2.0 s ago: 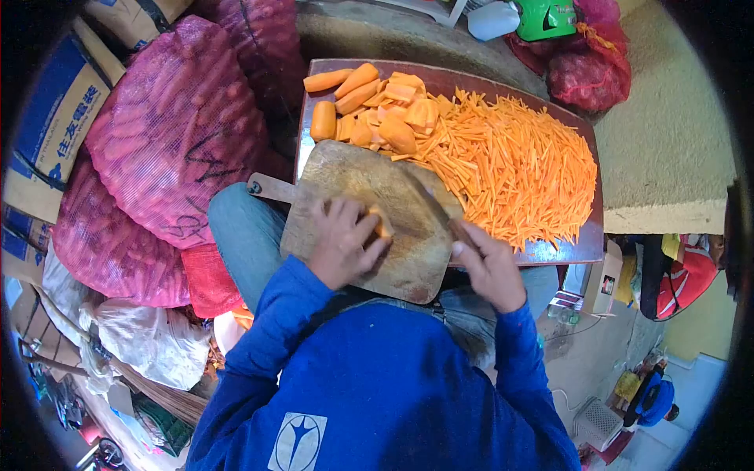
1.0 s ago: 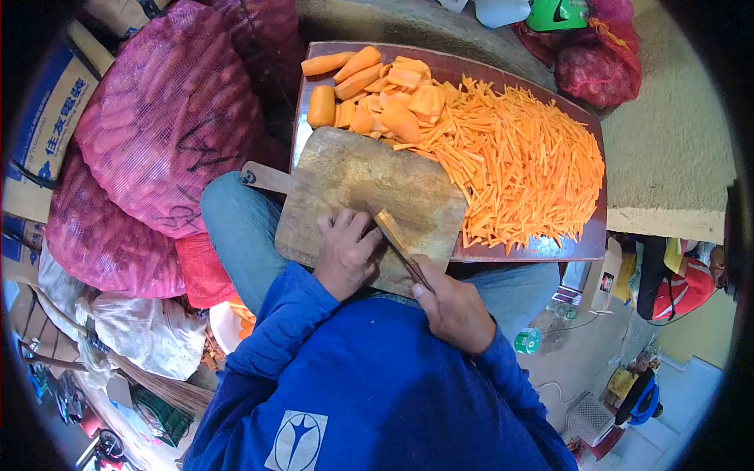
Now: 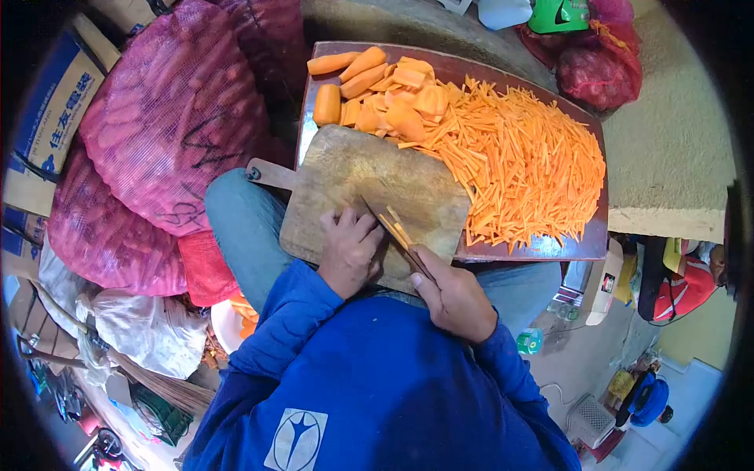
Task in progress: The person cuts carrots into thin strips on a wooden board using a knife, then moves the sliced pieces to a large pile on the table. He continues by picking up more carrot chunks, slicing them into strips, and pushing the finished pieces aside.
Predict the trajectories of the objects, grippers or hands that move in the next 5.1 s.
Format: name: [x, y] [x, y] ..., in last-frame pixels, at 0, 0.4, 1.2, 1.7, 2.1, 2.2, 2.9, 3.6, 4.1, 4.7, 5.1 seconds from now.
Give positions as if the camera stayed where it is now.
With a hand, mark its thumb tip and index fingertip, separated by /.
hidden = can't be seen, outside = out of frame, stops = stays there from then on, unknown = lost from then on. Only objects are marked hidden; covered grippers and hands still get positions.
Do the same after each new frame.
cleaver knife with wooden handle: [395, 235] [390, 231] [401, 243] [496, 168] [452, 200] [446, 205] [449, 211] [451, 204] [421, 228] [407, 225] [405, 227]
left hand: [377, 248]/[383, 230] [378, 248]/[383, 229] [361, 220]/[359, 219] [374, 225]/[375, 211] [380, 203]/[381, 179] [390, 175]/[388, 157] [421, 110]/[433, 97] [397, 234]/[405, 217] [403, 247]/[406, 227] [391, 252]/[405, 229] [392, 252]/[404, 230]
right hand: [413, 275]/[409, 245] [409, 271]/[407, 240] [425, 278]/[417, 249] [506, 210]/[508, 186] [466, 239]/[464, 221] [461, 243]/[460, 226] [457, 247]/[456, 228] [471, 243]/[468, 227] [440, 277]/[438, 252] [424, 277]/[427, 240] [422, 274]/[425, 238]

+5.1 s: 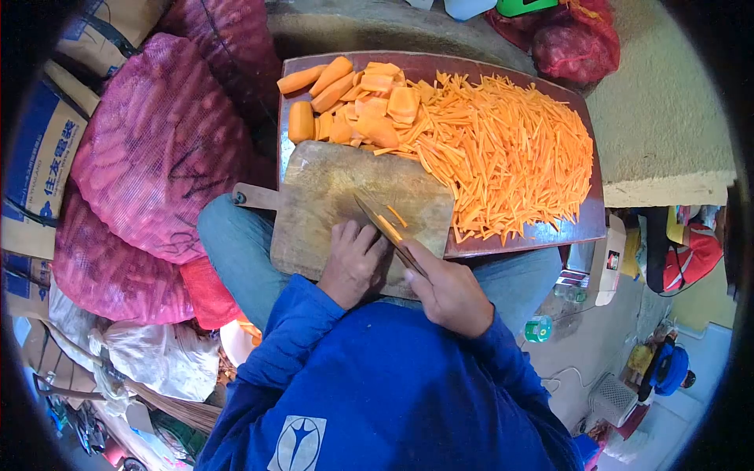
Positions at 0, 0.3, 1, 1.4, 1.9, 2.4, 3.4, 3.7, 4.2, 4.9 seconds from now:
cleaver knife with wooden handle: [386, 233] [383, 231] [391, 250] [390, 250] [378, 238] [383, 245] [377, 236] [391, 243] [440, 192] [518, 142]
left hand: [380, 259]/[389, 236] [380, 259]/[386, 238] [376, 259]/[383, 238] [374, 259]/[383, 239] [373, 263]/[381, 240] [371, 265]/[378, 242] [372, 264]/[378, 242] [366, 244]/[364, 237] [368, 245]/[367, 241] [372, 245]/[373, 241]
right hand: [408, 278]/[408, 242] [405, 276]/[405, 240] [410, 289]/[409, 256] [410, 288]/[407, 257] [403, 281]/[399, 251] [404, 287]/[400, 253] [398, 277]/[396, 245] [412, 278]/[409, 245] [458, 227]/[457, 200] [534, 166]/[534, 147]

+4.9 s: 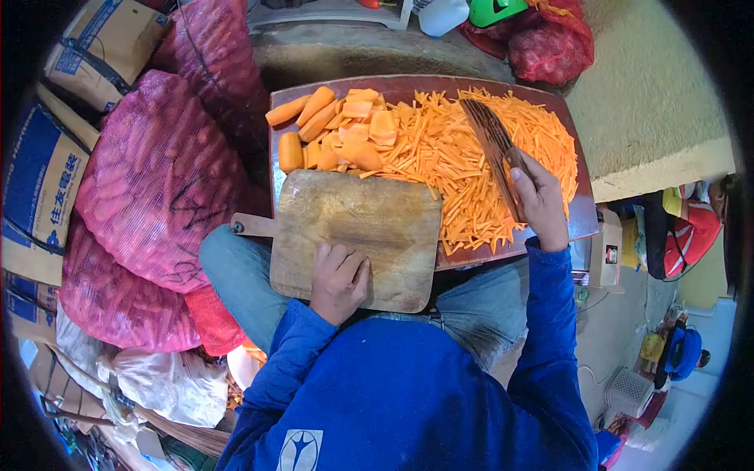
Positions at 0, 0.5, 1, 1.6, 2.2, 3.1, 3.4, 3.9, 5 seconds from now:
cleaver knife with wooden handle: [495, 151] [520, 137] [446, 180] [501, 153] [536, 157] [442, 202] [458, 226] [474, 244] [536, 278]
pile of thin carrot strips: [481, 162] [479, 162] [499, 160] [493, 166] [487, 165] [509, 162] [509, 162] [517, 164] [508, 165]
left hand: [364, 264]/[364, 260] [364, 264]/[363, 260] [364, 263]/[364, 259] [364, 263]/[365, 258] [364, 262]/[365, 258] [385, 259]/[382, 255] [444, 217]/[444, 190] [466, 209]/[470, 170] [498, 264]/[510, 254]
right hand: [512, 171]/[511, 153] [540, 151]/[532, 138] [457, 206]/[459, 180] [508, 185]/[514, 162] [549, 175]/[550, 159] [456, 253]/[467, 222] [459, 268]/[473, 251] [472, 278]/[484, 262] [545, 289]/[538, 281]

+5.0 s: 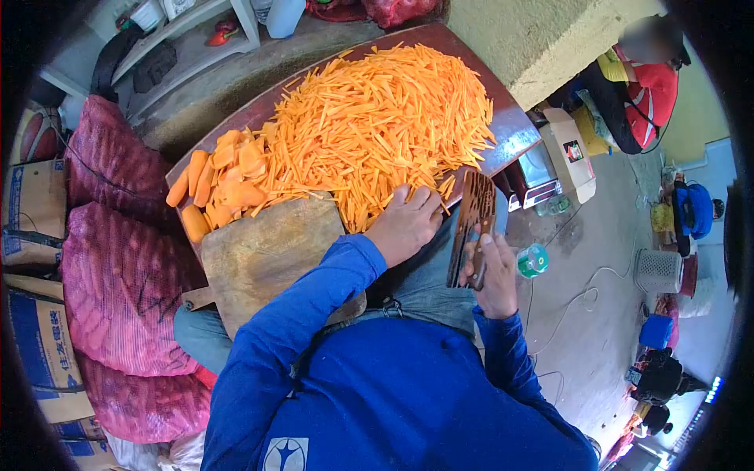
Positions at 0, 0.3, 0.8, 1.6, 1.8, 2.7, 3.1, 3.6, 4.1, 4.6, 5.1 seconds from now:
cleaver knife with wooden handle: [472, 226] [455, 229] [440, 224] [452, 229] [455, 225] [414, 238] [405, 225] [403, 241] [394, 244] [394, 243] [399, 237]
pile of thin carrot strips: [379, 127] [381, 124] [380, 120] [377, 121] [378, 120] [386, 119] [396, 111] [397, 123] [395, 128] [397, 127] [389, 115]
left hand: [426, 230]/[435, 213] [427, 219]/[436, 202] [420, 210]/[432, 193] [425, 205]/[432, 189] [424, 200]/[434, 185] [384, 213]/[389, 168] [352, 143]/[352, 126] [355, 41]/[339, 57] [353, 37]/[343, 58] [364, 35]/[347, 60] [343, 73]/[332, 50]
right hand: [486, 235]/[477, 228] [463, 242]/[455, 237] [449, 230]/[438, 224] [476, 242]/[455, 235] [470, 246]/[455, 237] [429, 279]/[424, 251] [428, 270]/[421, 240] [423, 283]/[419, 254] [416, 286]/[410, 255] [414, 280]/[410, 258] [422, 281]/[418, 252]

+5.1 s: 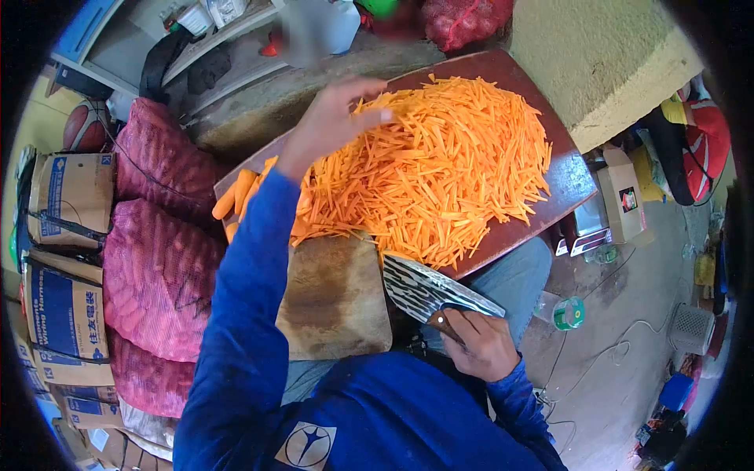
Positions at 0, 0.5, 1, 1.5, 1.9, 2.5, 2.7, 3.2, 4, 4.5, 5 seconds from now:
cleaver knife with wooden handle: [431, 293] [422, 290] [371, 308] [366, 310] [370, 305] [346, 320] [344, 324] [325, 299] [339, 322] [321, 305] [306, 302]
carrot slab cut into strips: hidden hidden hidden [295, 193] [285, 211] [314, 299] stops
left hand: [391, 116]/[382, 86] [395, 226]/[396, 191] [292, 235]/[271, 215] [303, 207]/[295, 173] [298, 225]/[280, 193] [329, 316]/[317, 302] [328, 315]/[319, 300] [329, 315]/[323, 301] [325, 317]/[321, 301] stops
right hand: [446, 338]/[447, 313] [443, 338]/[440, 316] [394, 345]/[391, 317] [383, 345]/[382, 315] [387, 341]/[386, 312] [367, 352]/[362, 325] [367, 358]/[363, 324] [350, 327]/[343, 306] [362, 358]/[355, 329] [343, 338]/[336, 312] [327, 335]/[323, 312]

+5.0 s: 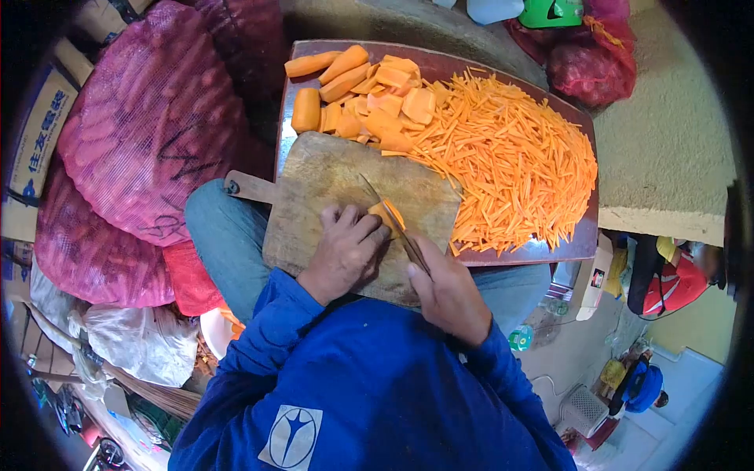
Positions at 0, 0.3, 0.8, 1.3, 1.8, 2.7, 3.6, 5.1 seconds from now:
cleaver knife with wooden handle: [395, 223] [384, 221] [379, 217] [381, 221] [386, 230] [375, 227] [384, 249] [433, 244]
left hand: [376, 247]/[388, 227] [376, 250]/[387, 229] [369, 254]/[381, 230] [369, 251]/[378, 228] [365, 250]/[373, 228] [367, 249]/[369, 235] [349, 227]/[346, 220] [422, 122]/[436, 91]
right hand: [408, 270]/[410, 242] [400, 270]/[402, 240] [395, 264]/[397, 233] [397, 264]/[399, 236] [400, 279]/[401, 250] [391, 271]/[392, 241] [406, 290]/[404, 261] [439, 288]/[444, 262]

